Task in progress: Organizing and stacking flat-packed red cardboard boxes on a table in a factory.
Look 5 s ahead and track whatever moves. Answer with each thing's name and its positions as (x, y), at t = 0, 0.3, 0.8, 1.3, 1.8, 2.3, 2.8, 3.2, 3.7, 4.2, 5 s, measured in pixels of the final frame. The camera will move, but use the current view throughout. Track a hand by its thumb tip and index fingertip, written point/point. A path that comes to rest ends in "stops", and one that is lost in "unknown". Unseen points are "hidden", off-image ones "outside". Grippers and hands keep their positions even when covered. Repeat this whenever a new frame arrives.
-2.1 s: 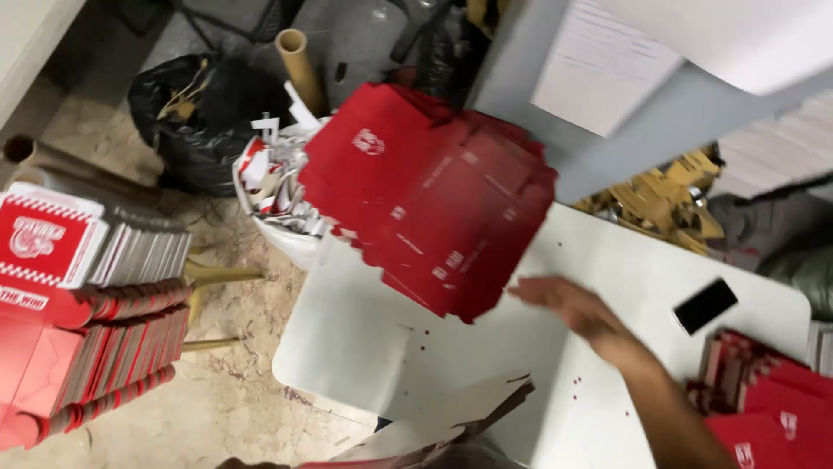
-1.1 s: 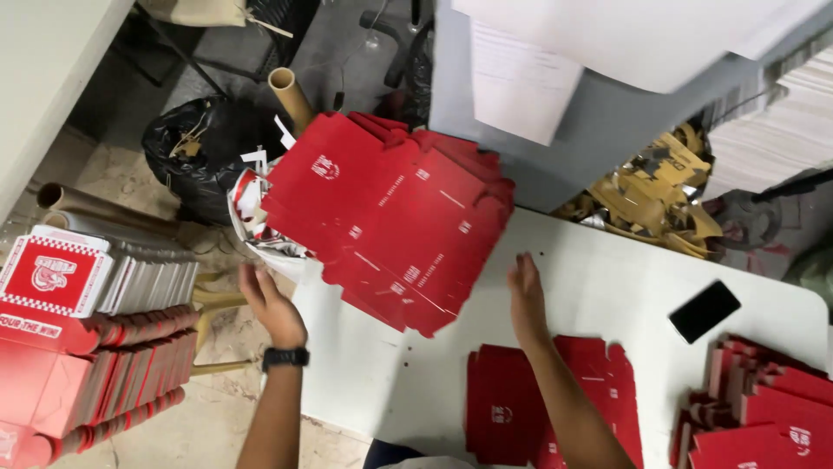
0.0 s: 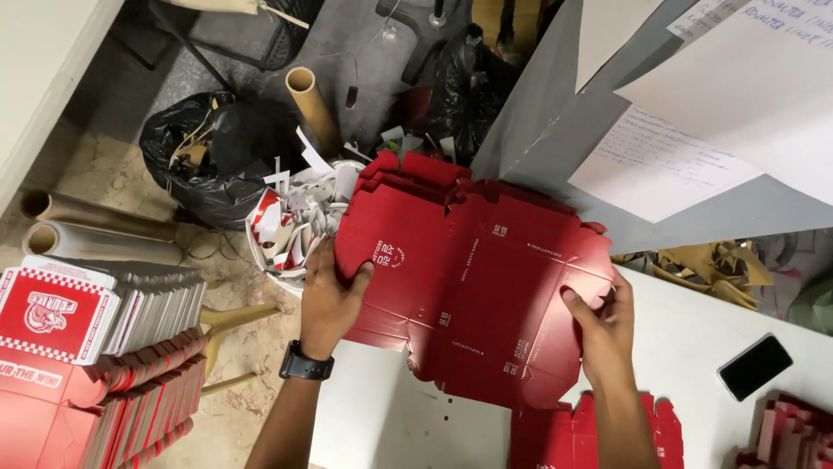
bundle of flat red boxes: (469, 289) (484, 301) (451, 419) (463, 453) (429, 461) (414, 435) (418, 443) (422, 444) (424, 439) (445, 420) (472, 251)
left hand: (370, 266)/(334, 237) (365, 278)/(336, 246) (331, 421)/(324, 410) outside (336, 465)/(314, 435) (337, 439)/(295, 419) (337, 435)/(301, 420) (331, 437)/(305, 418) (344, 436)/(290, 409) (338, 436)/(312, 420) (382, 225)/(363, 196)
right hand: (561, 292)/(596, 263) (581, 328)/(636, 289) outside/(620, 450) (565, 460)/(567, 444) outside/(524, 462) outside/(529, 437) outside/(518, 449) outside/(513, 464) outside/(530, 440) (544, 460)/(543, 449) (570, 263)/(568, 268)

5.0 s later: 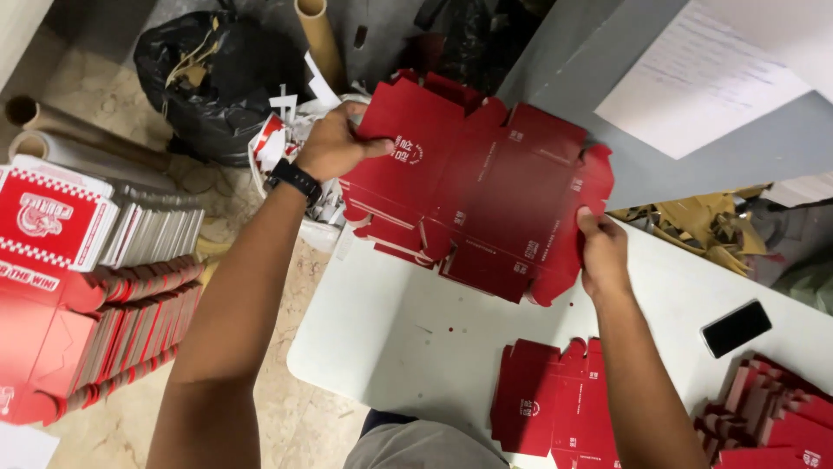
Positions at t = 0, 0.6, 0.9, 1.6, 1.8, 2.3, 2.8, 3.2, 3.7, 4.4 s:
thin stack of flat red boxes: (575, 406) (575, 406) (575, 406) (575, 406) (575, 406) (584, 407) (589, 425) (566, 410) (568, 412) (574, 418)
bundle of flat red boxes: (479, 189) (482, 187) (482, 184) (466, 176) (441, 178) stops
left hand: (394, 144)/(375, 114) (382, 145)/(361, 128) (370, 149)/(356, 142) (370, 164)/(355, 158) (318, 159)/(314, 151) (513, 412)/(490, 374) (530, 408)/(511, 394) (512, 401)/(499, 390) (509, 404)/(499, 381) (511, 404)/(506, 386)
right hand: (577, 204)/(574, 211) (580, 205)/(581, 214) (580, 205)/(583, 212) (568, 241)/(574, 218) (588, 291)/(600, 278) (638, 425)/(662, 422) (635, 424)/(644, 426) outside outside outside

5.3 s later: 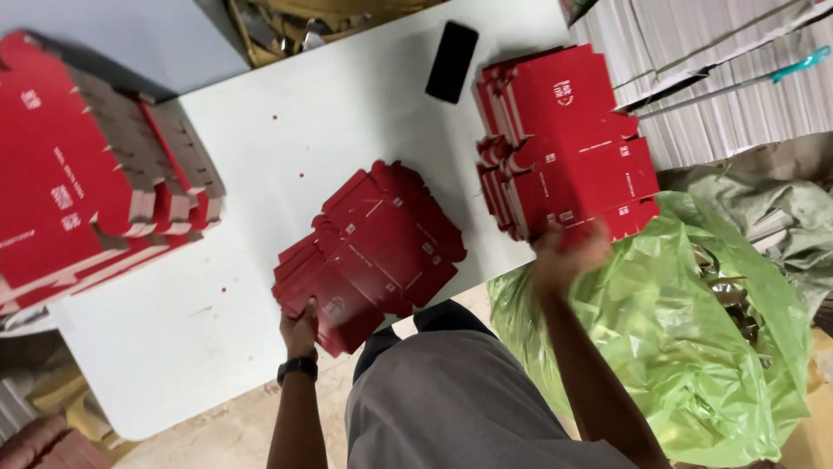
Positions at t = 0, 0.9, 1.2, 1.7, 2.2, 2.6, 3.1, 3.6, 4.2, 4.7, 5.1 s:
thin stack of flat red boxes: (371, 258) (373, 258) (367, 257) (342, 259) (311, 261) stops
thick bundle of flat red boxes: (579, 150) (585, 154) (632, 152) (405, 251) (390, 247) (401, 261) (366, 247) (362, 252) (366, 246) (412, 228) (401, 221)
left hand: (316, 299)/(302, 294) (316, 299)/(309, 298) (310, 297)/(310, 300) (248, 315)/(297, 287) (349, 325)/(316, 315) (338, 358)/(303, 341) (314, 321)/(280, 316) (330, 303)/(282, 315) (302, 303)/(286, 318) (345, 347)/(333, 336) (319, 328)/(289, 312)
right hand: (548, 224)/(574, 222) (620, 219)/(602, 204) (653, 208)/(671, 189) (477, 222)/(475, 204) (435, 227)/(452, 176) (478, 214)/(474, 177) (434, 208)/(445, 188) (400, 232)/(424, 202) (404, 243)/(408, 214) (419, 181)/(403, 182) (451, 205)/(457, 182)

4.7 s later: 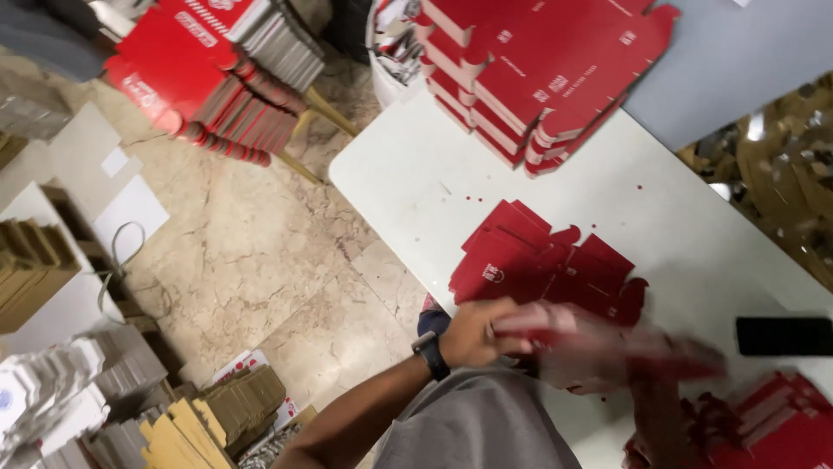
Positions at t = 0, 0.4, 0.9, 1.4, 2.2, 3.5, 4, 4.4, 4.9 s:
thick bundle of flat red boxes: (605, 349) (600, 338) (573, 302) (576, 308) (543, 286) (538, 353) (551, 380) (561, 393) (578, 410)
left hand: (529, 344)/(517, 323) (496, 300)/(493, 266) (487, 278)/(473, 239) (487, 284)/(473, 248) (490, 274)/(437, 232) (543, 267)/(550, 250) (588, 195)/(593, 236) (582, 213)/(583, 251) (587, 225)/(601, 258)
right hand: (649, 339)/(640, 322) (649, 383)/(678, 383) (635, 366)/(731, 360) (661, 374)/(713, 356) (576, 327)/(603, 329) (680, 223)/(626, 235) (692, 262)/(660, 289) (698, 299)/(672, 314) (708, 322)/(691, 322)

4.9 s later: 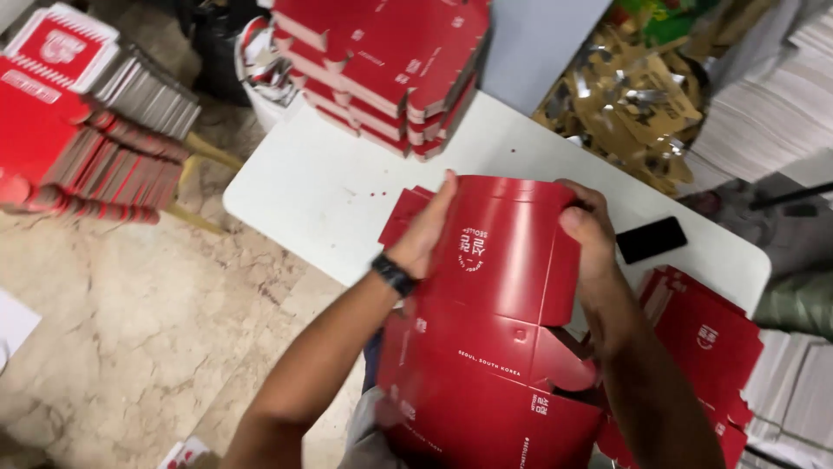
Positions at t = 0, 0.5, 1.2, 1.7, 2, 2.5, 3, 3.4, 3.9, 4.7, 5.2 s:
thick bundle of flat red boxes: (488, 332) (461, 337) (435, 339) (450, 331) (459, 337) (453, 333) (437, 337) (443, 336) (461, 336) (479, 344) (474, 350)
left hand: (451, 170)/(478, 203) (467, 158)/(452, 153) (447, 198)/(402, 228) (454, 201)/(433, 223) (482, 201)/(450, 223) (405, 242)/(407, 243) (378, 246)/(395, 257) (385, 247)/(400, 257) (398, 245)/(434, 233) (416, 252)/(459, 225) (416, 252)/(455, 226)
right hand: (552, 213)/(544, 221) (519, 204)/(521, 217) (575, 249)/(533, 219) (569, 334)/(521, 303) (593, 296)/(556, 261) (506, 344)/(475, 279) (497, 357)/(449, 294) (502, 358)/(454, 294) (515, 312)/(495, 267) (527, 364)/(523, 311) (531, 331)/(556, 261)

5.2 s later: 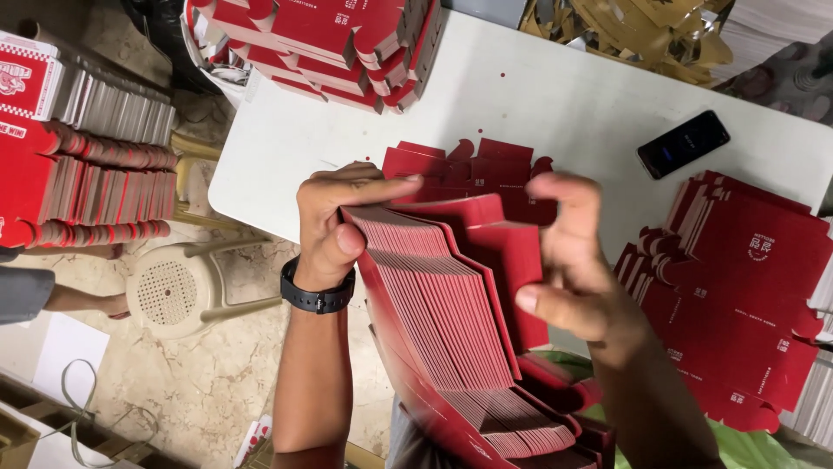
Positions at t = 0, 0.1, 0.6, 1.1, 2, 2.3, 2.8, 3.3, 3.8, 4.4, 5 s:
thick bundle of flat red boxes: (453, 332) (454, 335) (458, 333) (468, 332) (461, 335) (458, 336) (459, 333) (464, 327) (472, 325) (478, 318) (480, 329)
left hand: (353, 234)/(414, 185) (357, 232)/(417, 184) (367, 232)/(423, 182) (366, 227)/(422, 182) (367, 232)/(421, 180) (359, 233)/(415, 181) (359, 229)/(416, 178) (368, 227)/(415, 174) (378, 215)/(422, 167) (390, 215)/(432, 167) (391, 219)/(431, 169)
right hand: (524, 295)/(540, 205) (527, 290)/(520, 255) (524, 358)/(527, 285) (533, 348)/(529, 280) (521, 357)/(521, 283) (517, 354)/(517, 286) (519, 312)/(539, 236) (513, 355)/(522, 279) (524, 335)/(515, 280) (516, 333)/(522, 274) (511, 365)/(511, 289)

